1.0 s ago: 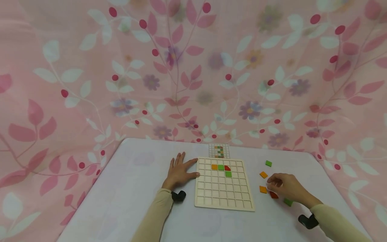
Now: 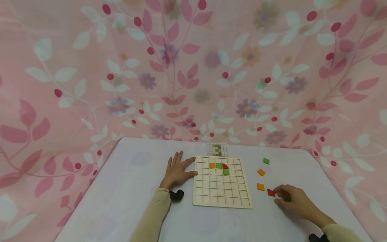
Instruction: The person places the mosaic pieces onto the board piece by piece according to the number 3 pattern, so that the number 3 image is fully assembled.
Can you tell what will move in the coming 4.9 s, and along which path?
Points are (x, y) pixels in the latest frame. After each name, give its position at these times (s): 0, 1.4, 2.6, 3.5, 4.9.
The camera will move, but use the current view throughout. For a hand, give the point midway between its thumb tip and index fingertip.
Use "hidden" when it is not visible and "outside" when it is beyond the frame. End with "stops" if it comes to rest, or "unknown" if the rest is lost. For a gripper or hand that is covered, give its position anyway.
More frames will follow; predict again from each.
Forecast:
orange square tile: (261, 187) (257, 188) (240, 182) (229, 181) (227, 179)
right hand: (273, 199) (259, 191) (242, 184) (229, 182) (228, 181)

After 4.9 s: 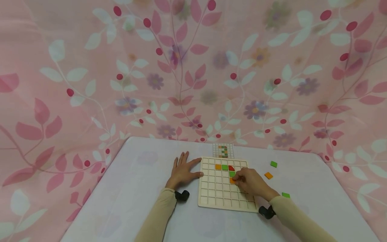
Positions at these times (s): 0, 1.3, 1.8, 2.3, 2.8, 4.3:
green square tile: (286, 196) (286, 196) (286, 196) (287, 198) (285, 197) (271, 192)
right hand: (234, 184) (262, 186) (286, 198) (290, 200) (289, 200) (273, 195)

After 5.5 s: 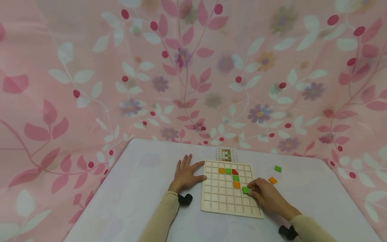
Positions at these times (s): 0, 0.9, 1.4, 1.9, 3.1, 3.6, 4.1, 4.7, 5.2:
green square tile: (246, 190) (232, 185) stops
right hand: (248, 191) (232, 188) (230, 187) (230, 186) (241, 182) (270, 189) (284, 205) (289, 215) (290, 220)

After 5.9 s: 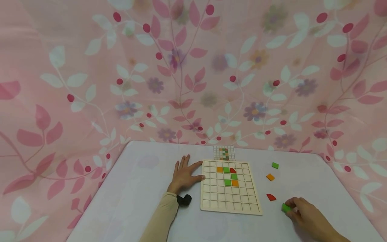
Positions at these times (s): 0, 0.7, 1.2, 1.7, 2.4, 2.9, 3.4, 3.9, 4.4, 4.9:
green square tile: (286, 208) (262, 198) (249, 194) (240, 192) (236, 191) stops
right hand: (285, 212) (262, 201) (249, 197) (239, 193) (236, 194) (235, 194) (235, 193) (245, 191) (275, 185) (272, 181)

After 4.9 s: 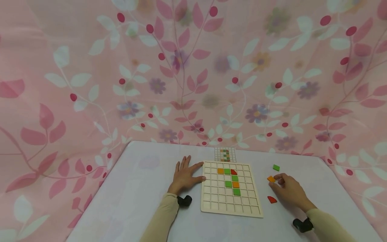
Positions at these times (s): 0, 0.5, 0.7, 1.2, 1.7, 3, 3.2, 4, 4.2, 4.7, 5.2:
orange square tile: (272, 179) (272, 179) (273, 180) (273, 181) (269, 190) stops
red quarter-circle tile: (272, 200) (272, 200) (272, 200) (272, 200) (272, 200) (268, 212) (267, 212) (266, 209) (263, 204) (254, 200) (243, 199)
right hand: (273, 183) (274, 181) (275, 182) (275, 183) (269, 192) (266, 215) (265, 215) (264, 212) (262, 207) (253, 204) (242, 202)

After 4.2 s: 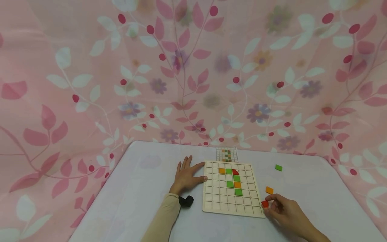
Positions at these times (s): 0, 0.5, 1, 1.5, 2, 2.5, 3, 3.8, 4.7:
red quarter-circle tile: (265, 204) (256, 201) (245, 200) (240, 200) stops
right hand: (264, 207) (255, 204) (244, 202) (239, 203) (238, 204) (237, 203) (238, 202) (262, 195) (270, 194)

